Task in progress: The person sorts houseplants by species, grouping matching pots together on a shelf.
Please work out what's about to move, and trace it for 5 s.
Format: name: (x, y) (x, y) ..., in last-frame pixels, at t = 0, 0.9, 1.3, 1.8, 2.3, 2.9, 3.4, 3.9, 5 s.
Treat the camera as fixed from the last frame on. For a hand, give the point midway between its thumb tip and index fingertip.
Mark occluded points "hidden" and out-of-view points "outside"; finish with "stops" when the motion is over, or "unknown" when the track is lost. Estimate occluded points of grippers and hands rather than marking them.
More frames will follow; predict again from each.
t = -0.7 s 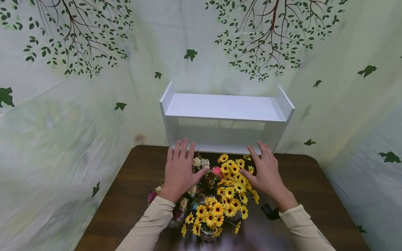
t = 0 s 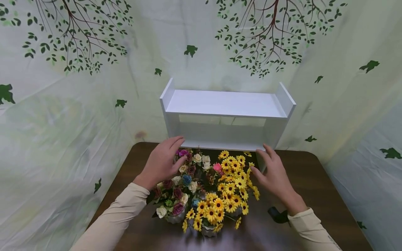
twine-tied white pot of mauve, cream and blue roses: (173, 202) (173, 202) (173, 202) (173, 202) (173, 202) (173, 202) (172, 200) (172, 200) (154, 140)
left hand: (180, 148) (160, 158) (131, 178) (131, 207) (154, 217) (166, 213) (170, 211) (174, 208) (157, 149)
right hand: (249, 159) (278, 128) (275, 113) (273, 121) (273, 127) stops

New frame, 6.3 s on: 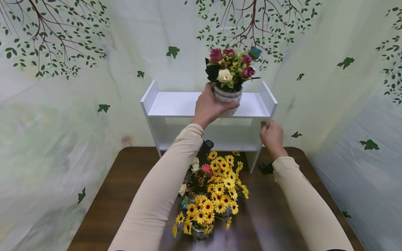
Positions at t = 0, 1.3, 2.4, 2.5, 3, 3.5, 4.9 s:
twine-tied white pot of mauve, cream and blue roses: (229, 82) (255, 82) stops
left hand: (221, 94) (245, 94) (200, 124) (185, 136) (149, 179) (159, 181) (168, 175)

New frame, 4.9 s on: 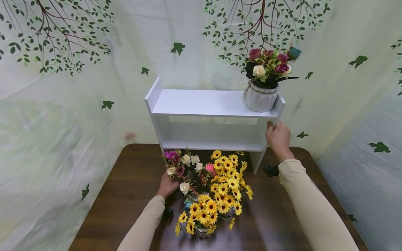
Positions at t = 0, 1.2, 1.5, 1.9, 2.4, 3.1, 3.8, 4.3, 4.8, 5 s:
white pot of magenta, mauve and cream roses: (180, 167) (144, 151) (141, 122) (135, 99) (150, 67) (186, 57) (205, 76) (217, 78) stops
left hand: (171, 173) (140, 156) (138, 129) (134, 106) (148, 79) (182, 69) (200, 83) (212, 88) stops

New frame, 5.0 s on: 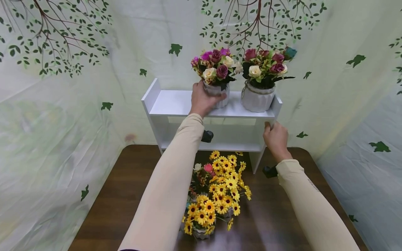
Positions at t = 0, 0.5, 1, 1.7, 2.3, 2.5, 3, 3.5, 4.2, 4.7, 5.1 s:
twine-tied white pot of yellow sunflowers: (202, 218) (202, 218) (202, 218) (202, 218) (202, 218) (202, 218) (202, 218) (202, 217) (202, 216) (200, 213) (195, 207)
left hand: (211, 88) (214, 87) (214, 87) (187, 122) (168, 207) (175, 215) (189, 221) unknown

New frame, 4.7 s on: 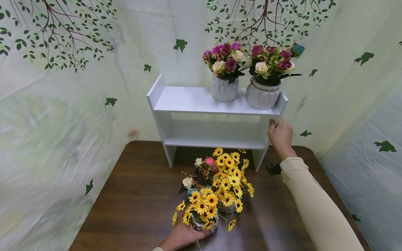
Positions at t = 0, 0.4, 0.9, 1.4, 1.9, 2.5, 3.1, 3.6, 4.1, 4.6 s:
twine-tied white pot of yellow sunflowers: (203, 210) (198, 204) (184, 182) (171, 148) (164, 95) (172, 63) (181, 71) (184, 74) stops
left hand: (203, 219) (197, 215) (180, 191) (166, 158) (162, 109) (167, 73) (178, 78) (180, 83) stops

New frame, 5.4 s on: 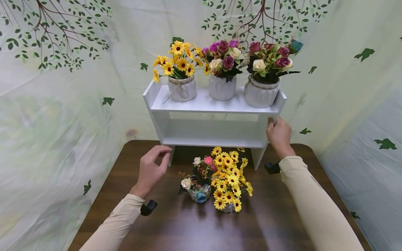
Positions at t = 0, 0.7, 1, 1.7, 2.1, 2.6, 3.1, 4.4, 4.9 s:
twine-tied white pot of yellow sunflowers: (182, 73) (182, 73) (182, 73) (182, 73) (182, 73) (189, 88) (233, 131) (244, 125) (244, 125)
left hand: (164, 151) (179, 188) (189, 191) (168, 163) (166, 82) (192, 96) (229, 136) (171, 179) (192, 198)

